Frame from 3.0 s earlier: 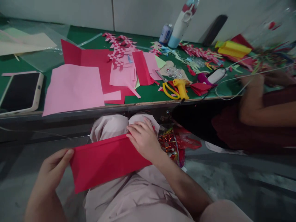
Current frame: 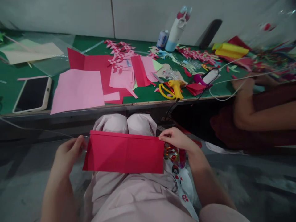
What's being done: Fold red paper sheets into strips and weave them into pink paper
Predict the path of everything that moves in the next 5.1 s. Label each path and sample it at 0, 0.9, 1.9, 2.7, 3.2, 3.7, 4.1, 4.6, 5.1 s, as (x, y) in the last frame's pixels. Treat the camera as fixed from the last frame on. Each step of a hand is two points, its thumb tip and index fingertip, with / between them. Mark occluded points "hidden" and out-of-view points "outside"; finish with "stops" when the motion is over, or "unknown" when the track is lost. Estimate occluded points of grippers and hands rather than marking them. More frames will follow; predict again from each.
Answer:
red paper sheet: (125, 153) (129, 158) (130, 159) (134, 184) (133, 194) (123, 183) (115, 179) (122, 175) (123, 165)
right hand: (159, 138)/(159, 142) (154, 142)/(149, 139) (152, 140)/(145, 136) (112, 169)/(110, 145) (112, 171)/(108, 153) (141, 163)/(134, 146) (164, 147)/(159, 132) (167, 144)/(164, 129) (168, 133)/(166, 125)

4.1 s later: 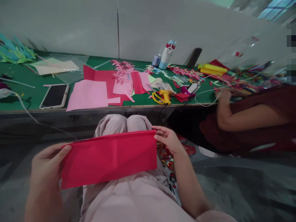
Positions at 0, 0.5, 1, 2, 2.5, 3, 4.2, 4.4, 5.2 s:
red paper sheet: (114, 158) (120, 155) (121, 152) (132, 160) (133, 163) (135, 167) (135, 167) (136, 167) (137, 166)
left hand: (75, 147)/(68, 144) (80, 147)/(74, 145) (87, 142)/(82, 141) (111, 140)/(108, 142) (110, 140)/(109, 142) (110, 144)/(107, 145) (110, 144)/(108, 142) (112, 146)/(110, 144) (102, 147)/(99, 146)
right hand: (153, 136)/(151, 127) (155, 133)/(154, 125) (157, 126)/(155, 121) (124, 140)/(125, 145) (122, 142)/(120, 143) (118, 143)/(115, 146) (118, 144)/(116, 147) (117, 145)/(115, 148) (120, 148)/(118, 149)

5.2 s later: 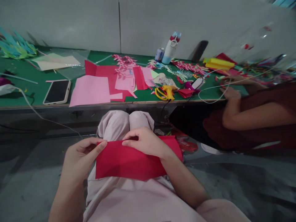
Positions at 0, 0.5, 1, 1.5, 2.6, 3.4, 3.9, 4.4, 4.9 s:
red paper sheet: (140, 161) (142, 162) (139, 162) (138, 162) (138, 166) (137, 161) (136, 165) (132, 163) (130, 159)
left hand: (105, 142)/(102, 141) (116, 146)/(118, 148) (113, 146)/(114, 149) (112, 148)/(111, 150) (118, 149)/(120, 153) (108, 146)/(108, 149) (118, 145)/(119, 151) (115, 146)/(116, 151) (114, 147)/(115, 150)
right hand: (123, 143)/(121, 144) (123, 145)/(120, 147) (128, 146)/(126, 144) (128, 147)/(126, 147) (127, 149)/(124, 149) (132, 143)/(131, 145) (127, 145)/(125, 148) (130, 151)/(127, 144) (129, 147)/(126, 148)

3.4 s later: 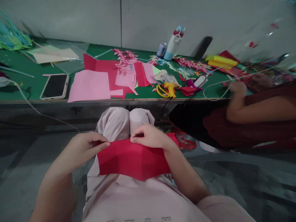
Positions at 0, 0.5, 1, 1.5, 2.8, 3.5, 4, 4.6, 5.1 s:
red paper sheet: (137, 159) (137, 162) (133, 161) (130, 157) (128, 158) (122, 160) (123, 160) (120, 158) (119, 159)
left hand: (109, 144)/(108, 146) (119, 142)/(119, 148) (115, 144)/(116, 149) (114, 144)/(115, 147) (119, 144)/(124, 148) (123, 144)/(126, 147) (123, 144)/(126, 149) (122, 143)/(124, 145) (123, 144)/(127, 147)
right hand: (133, 140)/(131, 143) (128, 143)/(125, 146) (131, 148)/(128, 141) (130, 145)/(127, 145) (128, 143)/(124, 146) (132, 144)/(128, 145) (132, 143)/(128, 146) (134, 143)/(131, 144) (133, 143)/(130, 145)

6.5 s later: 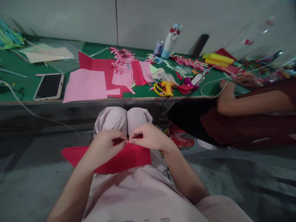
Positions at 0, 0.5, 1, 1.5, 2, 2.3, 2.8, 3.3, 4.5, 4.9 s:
red paper sheet: (110, 162) (107, 163) (109, 163) (107, 162) (104, 167) (105, 168) (112, 160) (125, 155) (133, 152) (137, 155)
left hand: (124, 142)/(127, 144) (123, 142)/(125, 144) (126, 141)/(127, 145) (125, 141)/(125, 145) (128, 141)/(128, 147) (128, 140)/(127, 146) (125, 140)/(124, 145) (115, 142)/(115, 147) (105, 140)/(104, 142) (115, 141)/(114, 141)
right hand: (132, 142)/(129, 144) (135, 140)/(131, 141) (134, 141)/(131, 142) (134, 139)/(132, 140) (133, 139)/(132, 141) (131, 139)/(130, 140) (136, 134)/(135, 135) (151, 128)/(150, 129) (139, 132)/(136, 127) (117, 138)/(116, 140)

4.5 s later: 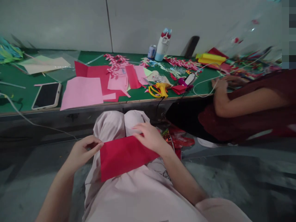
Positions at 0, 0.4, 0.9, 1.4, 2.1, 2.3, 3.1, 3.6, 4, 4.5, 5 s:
red paper sheet: (130, 154) (134, 158) (126, 153) (114, 155) (116, 153) (123, 151) (127, 137) (113, 148) (113, 150) (113, 157) (114, 158)
left hand: (102, 145)/(101, 147) (111, 144)/(110, 145) (98, 144)/(96, 144) (80, 144)/(77, 145) (85, 143)/(81, 136) (94, 140)/(89, 131) (96, 114)/(98, 100) (100, 101)/(101, 99) (100, 103)/(100, 105) (96, 105)/(96, 109) (98, 104)/(95, 108)
right hand: (135, 134)/(132, 130) (114, 142)/(112, 143) (127, 138)/(125, 140) (142, 137)/(142, 139) (153, 137)/(152, 138) (151, 133)/(148, 131) (109, 117)/(110, 112) (104, 112)/(110, 108) (101, 101)/(106, 100) (95, 104)/(99, 104) (95, 105)/(99, 104)

